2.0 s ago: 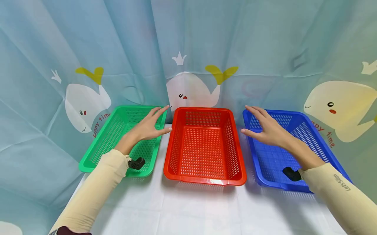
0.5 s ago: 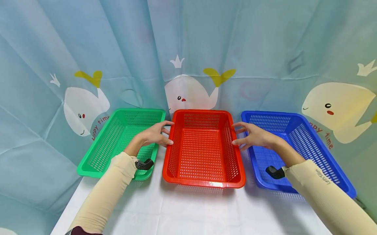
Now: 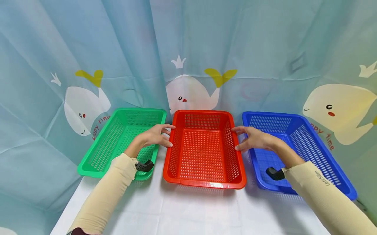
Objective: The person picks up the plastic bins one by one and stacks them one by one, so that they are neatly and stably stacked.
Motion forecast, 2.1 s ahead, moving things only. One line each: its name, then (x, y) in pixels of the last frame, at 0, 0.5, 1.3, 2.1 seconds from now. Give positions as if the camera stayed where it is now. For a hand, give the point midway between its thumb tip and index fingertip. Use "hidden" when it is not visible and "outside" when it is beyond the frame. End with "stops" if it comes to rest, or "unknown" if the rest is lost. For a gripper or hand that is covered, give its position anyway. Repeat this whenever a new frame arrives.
red plastic bin: (203, 151) (203, 150) (203, 149) (203, 139)
left hand: (181, 136) (182, 136) (181, 134) (174, 125)
right hand: (240, 139) (240, 140) (242, 136) (248, 126)

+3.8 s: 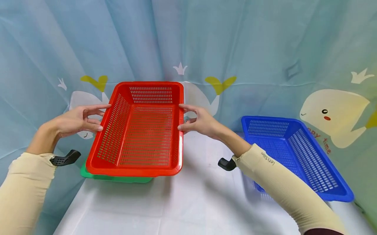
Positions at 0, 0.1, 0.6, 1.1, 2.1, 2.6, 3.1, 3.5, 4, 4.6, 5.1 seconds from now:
red plastic bin: (143, 131) (140, 131) (128, 132) (125, 134) (129, 142) (128, 143) (128, 144) (129, 145) (130, 146) stops
left hand: (114, 117) (111, 117) (100, 118) (99, 120) (106, 129) (107, 132) stops
right hand: (186, 117) (182, 117) (170, 118) (165, 121) (164, 131) (163, 132) stops

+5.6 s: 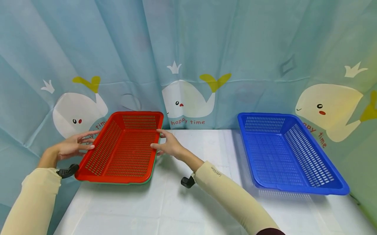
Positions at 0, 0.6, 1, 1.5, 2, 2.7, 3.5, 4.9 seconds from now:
red plastic bin: (127, 148) (128, 148) (128, 149) (131, 154) (141, 155) (164, 154) (187, 152) (195, 152)
green plastic bin: (127, 150) (128, 150) (128, 151) (131, 156) (141, 158) (164, 157) (188, 154) (195, 154)
left hand: (104, 139) (105, 140) (105, 142) (108, 146) (118, 148) (142, 147) (166, 143) (173, 134)
right hand: (160, 137) (160, 140) (160, 141) (166, 145) (177, 146) (201, 145) (226, 143) (235, 135)

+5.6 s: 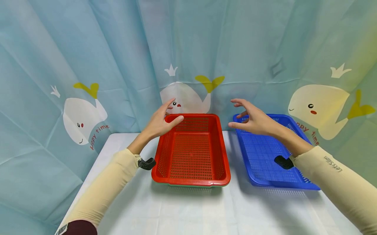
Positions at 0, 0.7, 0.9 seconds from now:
left hand: (187, 108) (214, 106) (225, 107)
right hand: (237, 113) (260, 109) (272, 110)

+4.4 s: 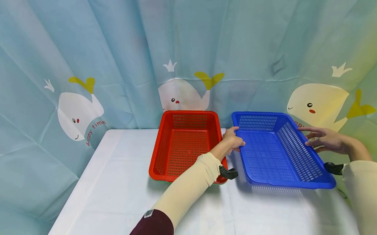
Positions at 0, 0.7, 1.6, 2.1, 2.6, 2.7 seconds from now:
blue plastic bin: (273, 150) (276, 141) (280, 123) stops
left hand: (249, 135) (250, 128) (250, 106) (248, 106) stops
right hand: (307, 136) (317, 128) (330, 105) stops

